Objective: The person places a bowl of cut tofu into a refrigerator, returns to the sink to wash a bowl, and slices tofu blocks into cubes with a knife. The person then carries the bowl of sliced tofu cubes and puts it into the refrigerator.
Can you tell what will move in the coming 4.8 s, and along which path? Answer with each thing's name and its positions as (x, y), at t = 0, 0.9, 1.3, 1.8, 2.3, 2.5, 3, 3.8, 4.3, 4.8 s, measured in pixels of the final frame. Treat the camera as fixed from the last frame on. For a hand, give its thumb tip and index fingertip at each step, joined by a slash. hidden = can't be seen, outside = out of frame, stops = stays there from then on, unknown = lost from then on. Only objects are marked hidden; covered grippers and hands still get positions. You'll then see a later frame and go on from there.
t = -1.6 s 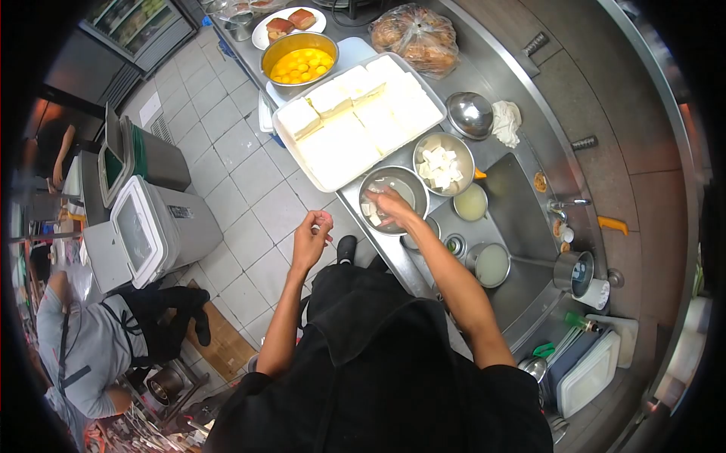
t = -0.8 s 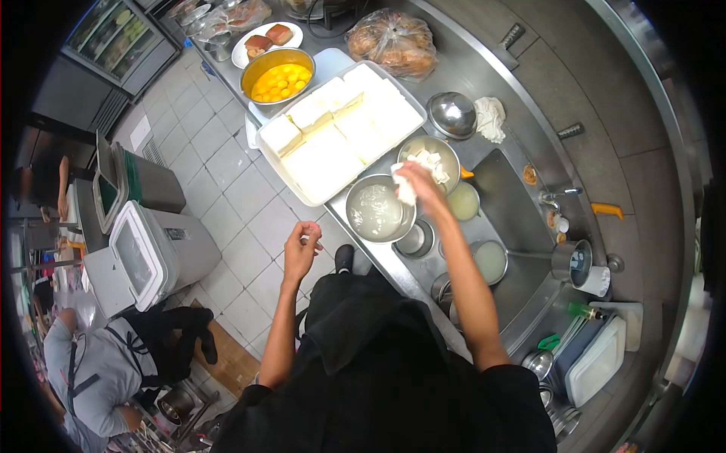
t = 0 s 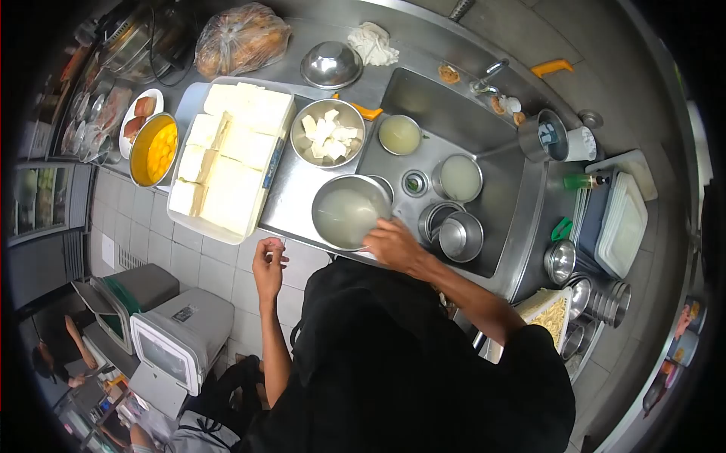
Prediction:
steel mixing bowl: (351, 212) (438, 154) (293, 227) (298, 198) stops
long knife with orange handle: (358, 108) (358, 108) (358, 108) (358, 108) (358, 108) (358, 108) (326, 92) (380, 85) (250, 150) (227, 172)
white tofu block: (264, 112) (264, 112) (264, 112) (264, 112) (271, 110) (271, 114) (261, 116) (237, 128) (233, 158) (242, 162)
left hand: (278, 243)/(279, 240) (269, 258)/(267, 255) (210, 200)/(211, 201) (267, 120)/(273, 85) (270, 131)/(284, 91) (272, 133)/(279, 95) (262, 135)/(273, 100) (241, 142)/(226, 118) (196, 161)/(229, 132) (207, 154)/(239, 141)
right hand: (368, 247)/(370, 246) (466, 140)/(448, 142) (315, 251)/(317, 242) (324, 226)/(319, 224) (383, 133)/(380, 127) (371, 97)/(368, 90) (358, 102)/(346, 85) (389, 120)/(397, 116) (293, 194)/(294, 171) (265, 220)/(265, 195)

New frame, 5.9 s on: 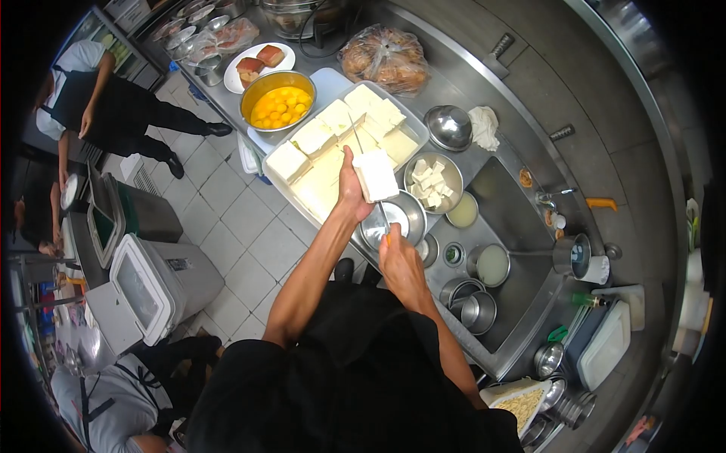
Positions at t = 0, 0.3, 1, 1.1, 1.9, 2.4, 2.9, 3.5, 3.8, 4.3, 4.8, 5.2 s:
long knife with orange handle: (378, 202) (374, 196) (422, 250) (440, 265) (409, 201) (403, 199) (394, 220) (394, 202) (398, 207) (414, 205) (434, 188) (453, 184)
white tofu block: (375, 176) (380, 176) (394, 153) (377, 152) (389, 182) (388, 183) (382, 194) (377, 188) (376, 186) (372, 185) (397, 194) (404, 200)
left hand: (343, 144)/(380, 151) (342, 143)/(386, 151) (377, 145)/(381, 147) (365, 139)/(373, 136) (361, 158)/(393, 158) (361, 157)/(392, 158) (348, 167)/(382, 165) (343, 169)/(373, 166) (339, 169)/(372, 166) (343, 167)/(376, 164) (372, 180)/(386, 169) (387, 165)/(397, 174)
right hand: (384, 237)/(392, 231) (386, 235)/(393, 228) (435, 282)/(435, 282) (455, 303)/(454, 303) (411, 248)/(417, 234) (406, 245)/(414, 232) (398, 250)/(406, 246) (413, 244)/(420, 236) (412, 243)/(420, 234) (418, 246)/(426, 227) (418, 193)/(407, 191) (430, 194)/(425, 187)

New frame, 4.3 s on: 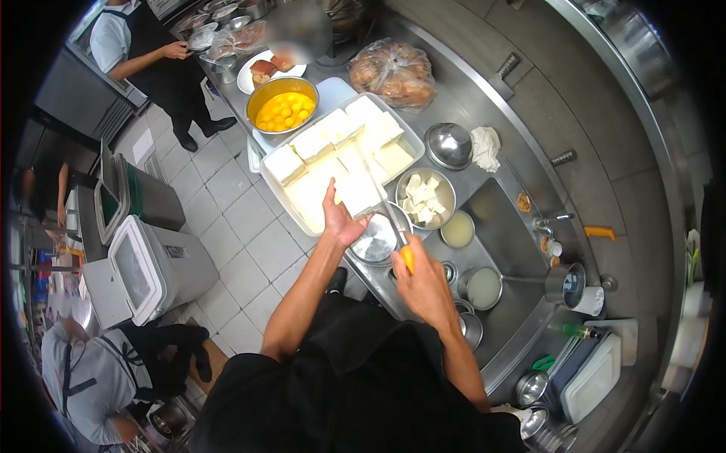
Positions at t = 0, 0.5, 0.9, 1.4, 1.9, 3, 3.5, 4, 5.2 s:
long knife with orange handle: (389, 214) (418, 202) (434, 198) (410, 260) (393, 254) (383, 251) (395, 256) (385, 251) (385, 252)
white tofu block: (360, 194) (383, 205) (390, 211) (374, 228) (376, 236) (374, 240) (352, 233) (373, 231) (376, 237)
left hand: (333, 173)/(366, 174) (356, 188)/(373, 179) (373, 175)/(385, 185) (356, 209)/(381, 208) (354, 214)/(375, 216) (352, 214)/(374, 218) (332, 208)/(358, 210) (355, 208)/(380, 209) (354, 207)/(370, 213)
right hand: (393, 256)/(403, 239) (404, 206)/(395, 203) (415, 207)/(411, 200) (405, 277)/(411, 265) (401, 289)/(400, 271) (393, 284)/(390, 273) (408, 276)/(398, 289) (392, 284)/(390, 267) (395, 272)/(387, 279)

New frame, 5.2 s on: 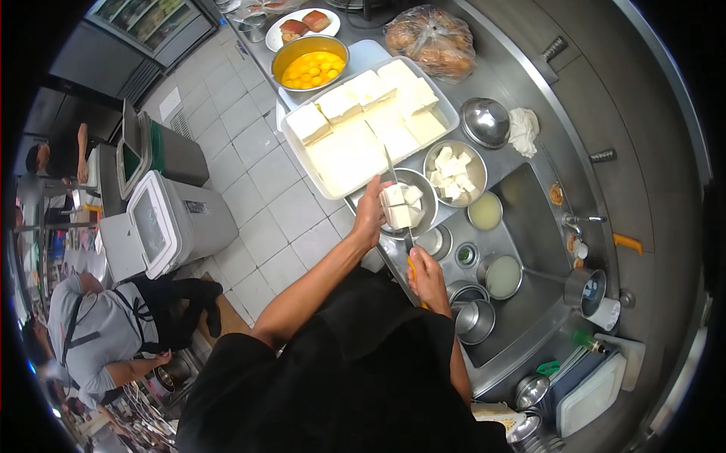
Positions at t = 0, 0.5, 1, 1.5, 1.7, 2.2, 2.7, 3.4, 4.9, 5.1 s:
long knife with orange handle: (405, 224) (439, 216) (435, 217) (440, 216) (445, 216) (441, 205) (422, 177) (417, 177) (419, 225) (440, 262)
white tofu block: (307, 123) (307, 123) (304, 125) (317, 127) (320, 133) (360, 144) (403, 168) (407, 169) (404, 150) (379, 135)
left hand: (377, 173)/(394, 182) (365, 160)/(353, 142) (339, 132)/(309, 105) (335, 141)/(314, 112) (341, 144)/(320, 116) (336, 115)/(364, 122) (384, 128)/(417, 149) (385, 125)/(419, 148) (396, 142)/(401, 135) (374, 124)/(383, 120)
right hand: (413, 247)/(405, 253) (439, 246)/(442, 233) (437, 247)/(440, 231) (441, 246)/(445, 230) (442, 245)/(447, 231) (431, 242)/(431, 236) (417, 239)/(426, 223) (411, 234)/(423, 217) (429, 263)/(427, 262) (455, 298)/(451, 291)

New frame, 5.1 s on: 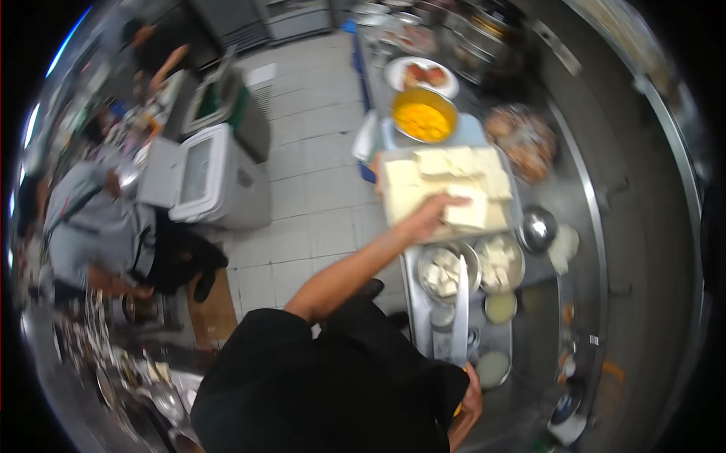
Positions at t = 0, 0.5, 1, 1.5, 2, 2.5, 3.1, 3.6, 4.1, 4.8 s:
long knife with orange handle: (461, 332) (493, 275) (476, 257) (465, 274) (448, 284) (451, 278) (460, 275) (469, 273) (472, 279) (464, 291)
white tofu block: (465, 208) (459, 247) (461, 263) (464, 274) (457, 281) (456, 272) (457, 267) (455, 264) (458, 265) (455, 271)
left hand: (467, 198)/(472, 197) (457, 213)/(474, 236) (466, 227)/(475, 246) (473, 236)/(478, 255) (453, 226)/(473, 266) (424, 201)/(469, 249) (413, 197)/(466, 244) (409, 201)/(466, 247) (437, 216)/(475, 247) (449, 244)/(467, 256)
right hand: (460, 366)/(458, 360) (489, 316)/(492, 313) (480, 296)/(483, 292) (474, 302)/(478, 297) (471, 307)/(473, 298) (474, 302)/(476, 293) (484, 300)/(487, 289) (492, 297)/(494, 293) (499, 299)/(502, 291) (445, 328)/(456, 322)

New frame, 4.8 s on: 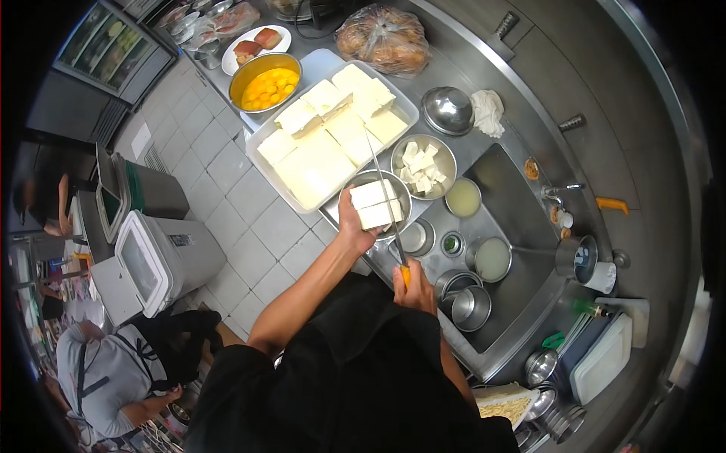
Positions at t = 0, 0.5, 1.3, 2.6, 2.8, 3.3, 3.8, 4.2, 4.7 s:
long knife with orange handle: (392, 219) (388, 223) (379, 224) (379, 214) (377, 214) (380, 218) (421, 214) (432, 211) (431, 205)
white tofu block: (375, 204) (373, 208) (364, 211) (372, 209) (372, 210) (361, 214) (368, 198) (372, 206) (372, 206)
left hand: (353, 182)/(378, 182) (350, 185)/(377, 185) (339, 188)/(365, 188) (354, 186)/(382, 183) (354, 187)/(383, 184) (345, 190)/(373, 191) (372, 203)/(361, 183) (339, 127)/(323, 111) (331, 130)/(304, 107)
right hand: (396, 266)/(404, 253) (392, 267)/(400, 254) (384, 261)/(392, 258) (380, 256)/(388, 243) (380, 256)/(388, 248) (383, 257)/(388, 252) (416, 242)/(421, 245) (427, 243)/(432, 247) (426, 241)/(429, 245)

